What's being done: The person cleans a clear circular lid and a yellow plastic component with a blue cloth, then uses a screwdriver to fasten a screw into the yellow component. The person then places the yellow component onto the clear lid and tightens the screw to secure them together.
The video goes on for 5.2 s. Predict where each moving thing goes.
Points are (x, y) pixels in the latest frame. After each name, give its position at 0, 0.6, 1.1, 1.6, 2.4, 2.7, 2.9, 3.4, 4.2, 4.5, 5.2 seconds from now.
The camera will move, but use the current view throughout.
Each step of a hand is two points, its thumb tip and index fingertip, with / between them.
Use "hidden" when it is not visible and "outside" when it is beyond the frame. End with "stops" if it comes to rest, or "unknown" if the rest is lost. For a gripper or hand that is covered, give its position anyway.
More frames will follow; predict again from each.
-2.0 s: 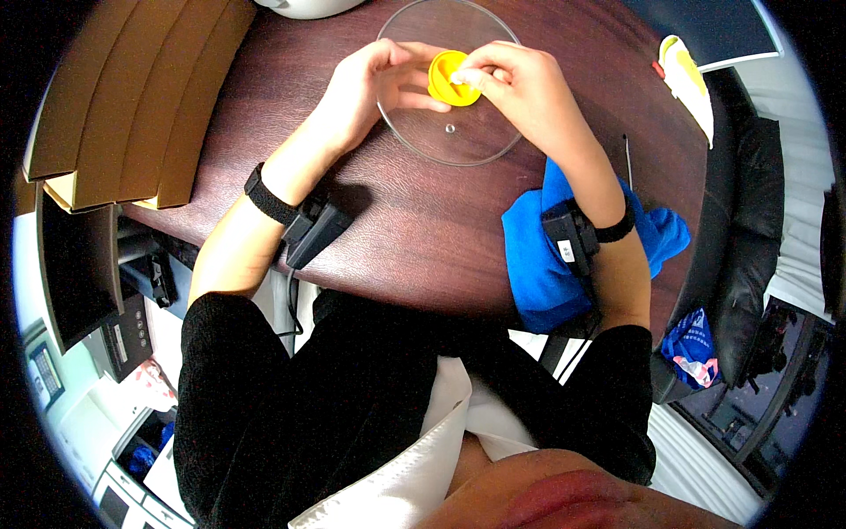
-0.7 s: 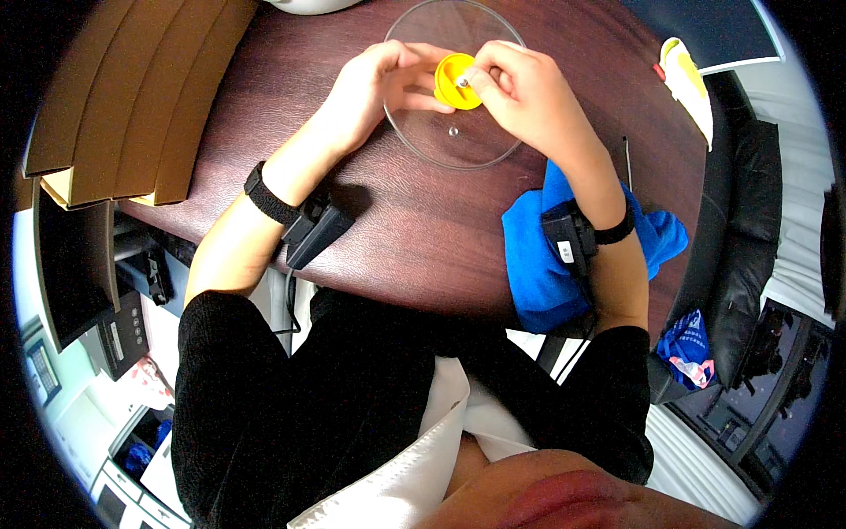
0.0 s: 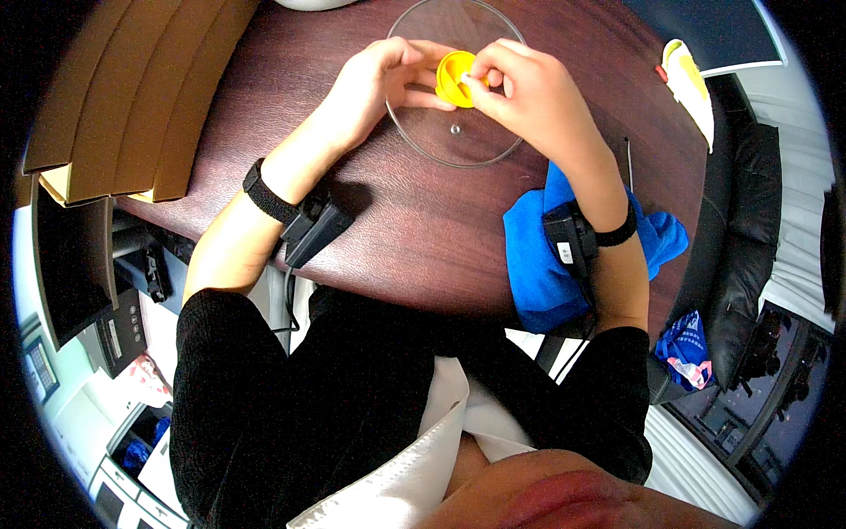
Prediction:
left hand: (412, 48)/(461, 57) (414, 49)/(462, 60) (415, 50)/(460, 61) (415, 51)/(463, 62) (413, 45)/(460, 51) (419, 44)/(465, 52) (426, 43)/(467, 52) (426, 44)/(467, 47) (424, 53)/(457, 57) (440, 79)/(442, 66) (422, 54)/(459, 64)

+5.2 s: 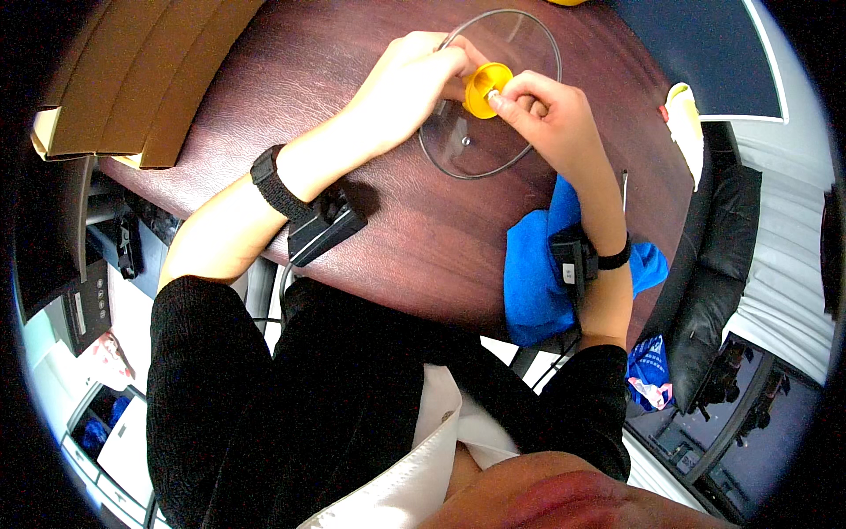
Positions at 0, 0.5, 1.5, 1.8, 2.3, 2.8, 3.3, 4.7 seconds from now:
clear glass lid: (490, 93) (490, 90) (487, 51) (475, 11) outside outside outside outside
yellow plastic lid knob: (488, 90) (486, 89) (482, 47) (468, 6) outside outside outside outside
small screw with white washer: (493, 97) (494, 91) (487, 50) (476, 12) outside (461, 3) outside outside
left hand: (463, 59)/(491, 75) (459, 56)/(489, 70) (450, 39)/(480, 36) (436, 25)/outside (414, 6)/outside (418, 12)/outside outside outside
right hand: (496, 101)/(507, 105) (500, 97)/(510, 90) (492, 49)/(495, 77) (485, 13)/(489, 32) outside/(464, 9) (464, 4)/(457, 21) (461, 12)/(475, 6) (472, 9)/(483, 0)

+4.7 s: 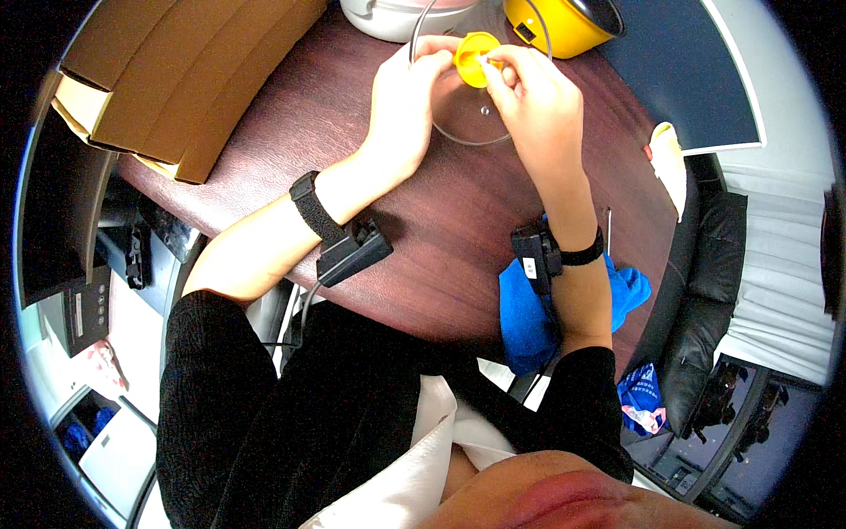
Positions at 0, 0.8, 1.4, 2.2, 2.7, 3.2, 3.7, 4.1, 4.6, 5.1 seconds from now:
clear glass lid: (480, 62) (480, 68) (481, 73) (487, 80) (484, 76) (485, 78) (495, 80) stops
yellow plastic lid knob: (477, 60) (479, 65) (481, 72) (487, 80) (484, 76) (486, 77) (496, 77) stops
small screw with white washer: (482, 60) (483, 64) (486, 71) (490, 80) (488, 75) (490, 78) (500, 78) stops
gray-handled screwdriver: (608, 241) (608, 241) (608, 241) (680, 222) (613, 190) (616, 142) (582, 138) (573, 147) (571, 147) (574, 169)
left hand: (444, 51)/(466, 44) (443, 53)/(465, 51) (433, 52)/(461, 55) (435, 56)/(469, 65) (430, 52)/(466, 58) (434, 54)/(464, 57) (451, 64)/(477, 58) (457, 65)/(483, 58) (457, 63)/(484, 58) (465, 76)/(489, 59)
right hand: (488, 69)/(498, 62) (488, 70)/(502, 76) (641, 199)/(650, 210) (705, 195)/(688, 182) (615, 164)/(608, 160) (611, 145)/(610, 142) (580, 141)/(585, 157) (574, 146)/(577, 171) (571, 148)/(576, 179) (561, 147)/(565, 185)

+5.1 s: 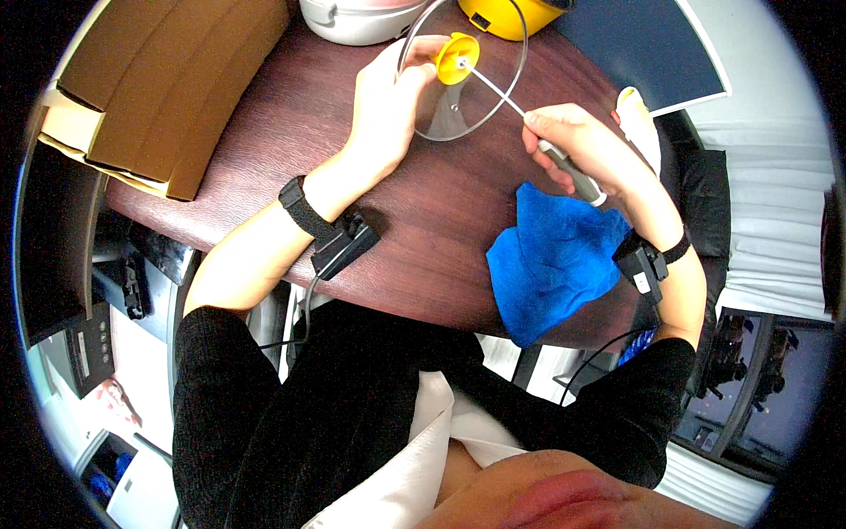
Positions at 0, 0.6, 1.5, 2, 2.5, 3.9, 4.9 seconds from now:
clear glass lid: (460, 62) (460, 73) (451, 66) (452, 66) (440, 69) (447, 76) (467, 85)
yellow plastic lid knob: (456, 58) (455, 69) (449, 65) (450, 63) (439, 69) (447, 75) (466, 80)
small screw with white washer: (463, 62) (460, 73) (453, 65) (458, 72) (448, 186) (450, 183) (473, 89)
gray-handled screwdriver: (537, 131) (541, 138) (536, 128) (544, 112) (560, 129) (506, 89) (506, 89)
left hand: (426, 65)/(446, 47) (436, 71)/(445, 52) (424, 55)/(434, 49) (432, 67)/(438, 51) (421, 73)/(426, 58) (425, 69)/(442, 64) (450, 83)/(462, 68)
right hand: (524, 117)/(534, 152) (525, 151)/(520, 139) (539, 152)/(535, 125) (552, 127)/(550, 116) (559, 141)/(561, 130) (452, 189)/(459, 177) (474, 92)/(473, 93)

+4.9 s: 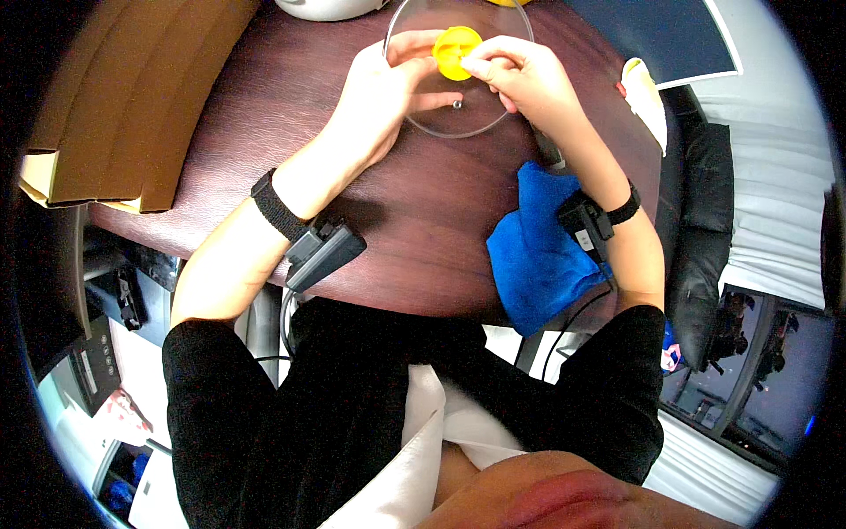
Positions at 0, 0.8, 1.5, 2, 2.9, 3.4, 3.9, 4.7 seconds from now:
clear glass lid: (459, 58) (471, 77) (473, 89) (474, 89) (475, 93) (467, 85) (472, 73) (475, 69)
yellow plastic lid knob: (457, 53) (466, 71) (467, 85) (469, 84) (469, 88) (462, 81) (462, 68) (466, 63)
small screw with white washer: (467, 62) (473, 80) (474, 90) (473, 89) (475, 92) (469, 85) (470, 72) (468, 71)
left hand: (439, 57)/(453, 40) (449, 77)/(465, 58) (450, 88)/(467, 69) (450, 88)/(469, 70) (448, 92)/(462, 76) (446, 88)/(459, 70) (450, 77)/(456, 58) (448, 71)/(454, 53)
right hand: (467, 66)/(466, 66) (478, 84)/(480, 76) (481, 94)/(482, 85) (479, 93)/(481, 87) (478, 98)/(491, 100) (482, 91)/(496, 101) (473, 77)/(490, 77) (471, 70)/(466, 97)

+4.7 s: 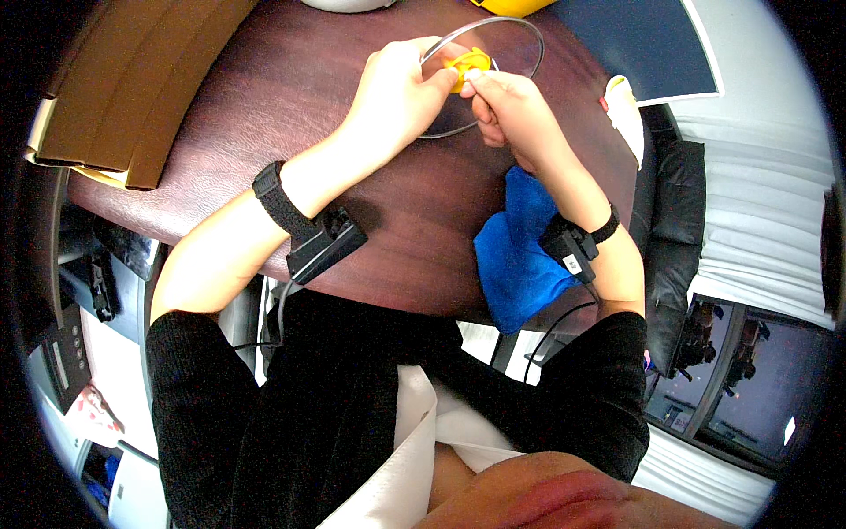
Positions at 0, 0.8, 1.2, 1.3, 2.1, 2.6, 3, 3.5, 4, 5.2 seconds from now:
clear glass lid: (476, 74) (480, 71) (491, 74) (492, 76) (495, 79) (492, 76) (488, 78) (467, 81) stops
left hand: (451, 73)/(457, 57) (454, 70)/(463, 53) (462, 75)/(473, 54) (463, 77)/(474, 57) (462, 76)/(471, 55) (460, 75)/(470, 58) (461, 76)/(469, 56) (448, 73)/(453, 64) (451, 73)/(459, 67) (446, 71)/(459, 69)
right hand: (472, 75)/(464, 99) (476, 72)/(463, 90) (488, 81)/(474, 95) (489, 83)/(472, 97) (486, 86)/(468, 100) (484, 80)/(463, 95) (479, 80)/(463, 101) (473, 84)/(487, 87) (475, 84)/(485, 82) (476, 87)/(483, 78)

